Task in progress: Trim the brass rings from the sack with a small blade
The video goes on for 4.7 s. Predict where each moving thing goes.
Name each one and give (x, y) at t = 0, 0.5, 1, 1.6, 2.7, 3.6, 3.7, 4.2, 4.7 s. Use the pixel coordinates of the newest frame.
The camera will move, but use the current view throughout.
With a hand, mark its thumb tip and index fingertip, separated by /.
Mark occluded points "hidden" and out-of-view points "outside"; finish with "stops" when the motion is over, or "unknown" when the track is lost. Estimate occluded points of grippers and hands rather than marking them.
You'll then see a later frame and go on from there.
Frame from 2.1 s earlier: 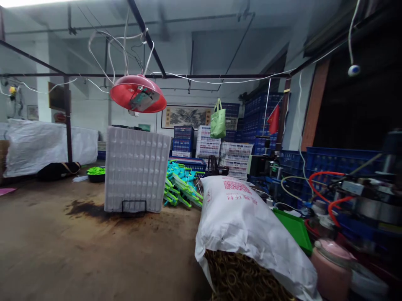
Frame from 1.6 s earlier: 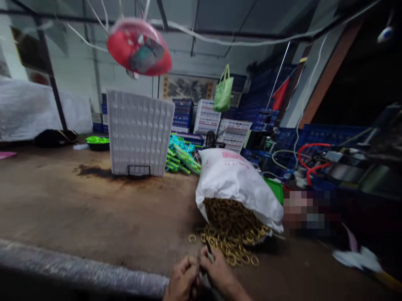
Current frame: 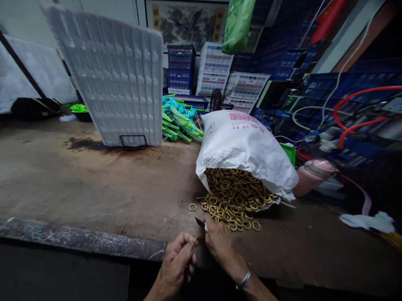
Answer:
small blade with white-wrapped handle: (202, 225) (189, 206) (196, 210) (208, 216) (202, 232) (213, 199) (214, 199) (206, 220) (208, 218)
bunch of brass rings: hidden (174, 249) (182, 237) hidden hidden (189, 240) (189, 241) hidden hidden
brass ring: (192, 207) (193, 210) (194, 214) (197, 223) (200, 224) hidden hidden hidden hidden
left hand: (195, 238)/(194, 249) (179, 230)/(181, 232) (186, 219)/(186, 224) (201, 223)/(200, 229) (202, 225)/(198, 233) (194, 223)/(195, 226) (194, 223)/(193, 227) (200, 214)/(200, 221) (200, 218)/(200, 226)
right hand: (214, 234)/(204, 227) (193, 210)/(193, 205) (196, 213)/(191, 214) (200, 216)/(201, 227) (210, 237)/(199, 231) (218, 203)/(216, 201) (219, 203)/(217, 201) (209, 220)/(204, 218) (200, 214)/(202, 223)

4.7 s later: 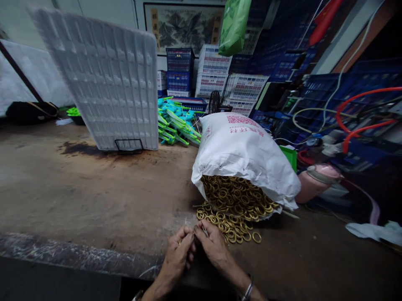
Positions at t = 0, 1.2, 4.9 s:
small blade with white-wrapped handle: (203, 230) (198, 234) (261, 237)
right hand: (195, 226)/(196, 236) (208, 240)/(199, 237) (258, 235)/(258, 237)

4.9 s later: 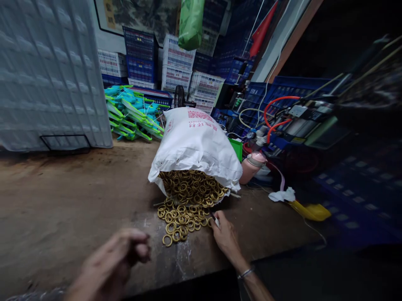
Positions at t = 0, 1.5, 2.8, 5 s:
small blade with white-wrapped handle: (215, 219) (181, 244) (208, 219) hidden
left hand: (141, 240)/(147, 241) (173, 241)/(172, 248) (173, 244)/(171, 254) (172, 251)/(168, 258)
right hand: (212, 219)/(213, 220) (185, 251)/(175, 248) (211, 222)/(208, 221) unknown

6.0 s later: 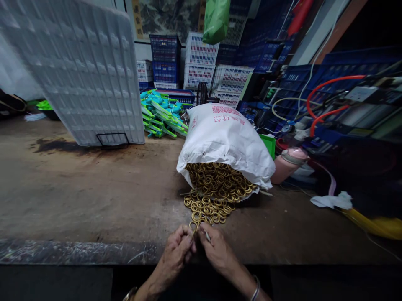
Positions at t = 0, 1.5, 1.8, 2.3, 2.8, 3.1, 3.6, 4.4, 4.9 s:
small blade with white-wrapped handle: (206, 234) (194, 226) (198, 232) (201, 222) (197, 235) (194, 237) (201, 217) (207, 217) (203, 217)
bunch of brass rings: hidden (171, 249) hidden hidden hidden hidden (173, 257) hidden hidden
left hand: (195, 233)/(192, 240) (179, 225)/(177, 235) (191, 226)/(191, 233) (191, 229)/(189, 242) (189, 228)/(187, 238) (189, 229)/(185, 239) (181, 229)/(186, 244) (190, 221)/(188, 222) (193, 223)/(193, 231)
right hand: (201, 233)/(198, 239) (203, 231)/(196, 224) (196, 231)/(192, 229) (191, 224)/(193, 231) (198, 238)/(191, 236) (202, 247)/(191, 237) (206, 223)/(198, 215) (199, 216)/(198, 220) (193, 217)/(195, 228)

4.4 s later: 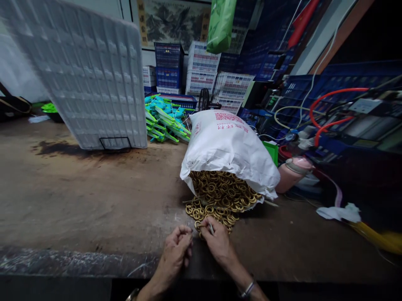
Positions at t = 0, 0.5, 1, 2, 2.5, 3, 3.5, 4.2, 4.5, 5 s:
small blade with white-wrapped handle: (210, 228) (207, 228) (204, 239) (199, 226) (203, 226) (207, 224) (206, 227) (204, 232) stops
bunch of brass rings: hidden hidden hidden (178, 262) (176, 251) hidden hidden hidden hidden hidden
left hand: (194, 232)/(191, 233) (197, 235)/(197, 244) (195, 233)/(192, 242) (185, 236)/(188, 246) (185, 235)/(185, 239) (196, 258)/(193, 257) (186, 233)/(188, 229) (193, 253)/(200, 248) (194, 256)/(197, 254) (197, 248)/(197, 256)
right hand: (203, 227)/(202, 230) (196, 228)/(198, 240) (201, 238)/(196, 242) (203, 229)/(200, 226) (198, 226)/(202, 226) (200, 226)/(203, 223) unknown

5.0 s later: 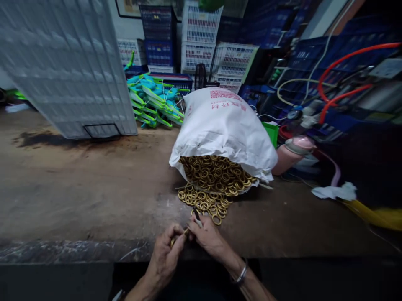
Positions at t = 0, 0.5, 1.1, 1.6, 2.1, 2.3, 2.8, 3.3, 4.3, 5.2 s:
small blade with white-wrapped handle: (197, 218) (197, 225) (189, 237) (202, 222) (197, 212) (198, 216) (196, 221) (197, 222) (205, 213) (207, 217)
bunch of brass rings: hidden hidden hidden hidden (169, 250) (172, 244) hidden hidden (171, 248) (174, 240)
brass ring: (186, 232) (184, 239) (180, 235) (185, 243) hidden hidden hidden hidden hidden hidden
brass ring: hidden hidden (194, 216) (194, 216) (194, 216) (191, 218) (182, 226) (183, 227) hidden hidden
left hand: (186, 234)/(187, 241) (188, 237)/(183, 248) (184, 235)/(181, 244) (185, 241)/(185, 251) (177, 229)/(180, 227) (180, 225)/(178, 228) (184, 225)/(183, 233) (181, 224)/(182, 234) (178, 223)/(182, 233) (183, 223)/(182, 223)
right hand: (189, 222)/(191, 233) (185, 228)/(187, 234) (197, 245)/(187, 241) (210, 230)/(199, 221) (202, 216)/(199, 213) (200, 219)/(195, 215) (187, 217)/(188, 226) (190, 219)/(187, 226) (209, 216)/(205, 212) (198, 215)/(198, 221)

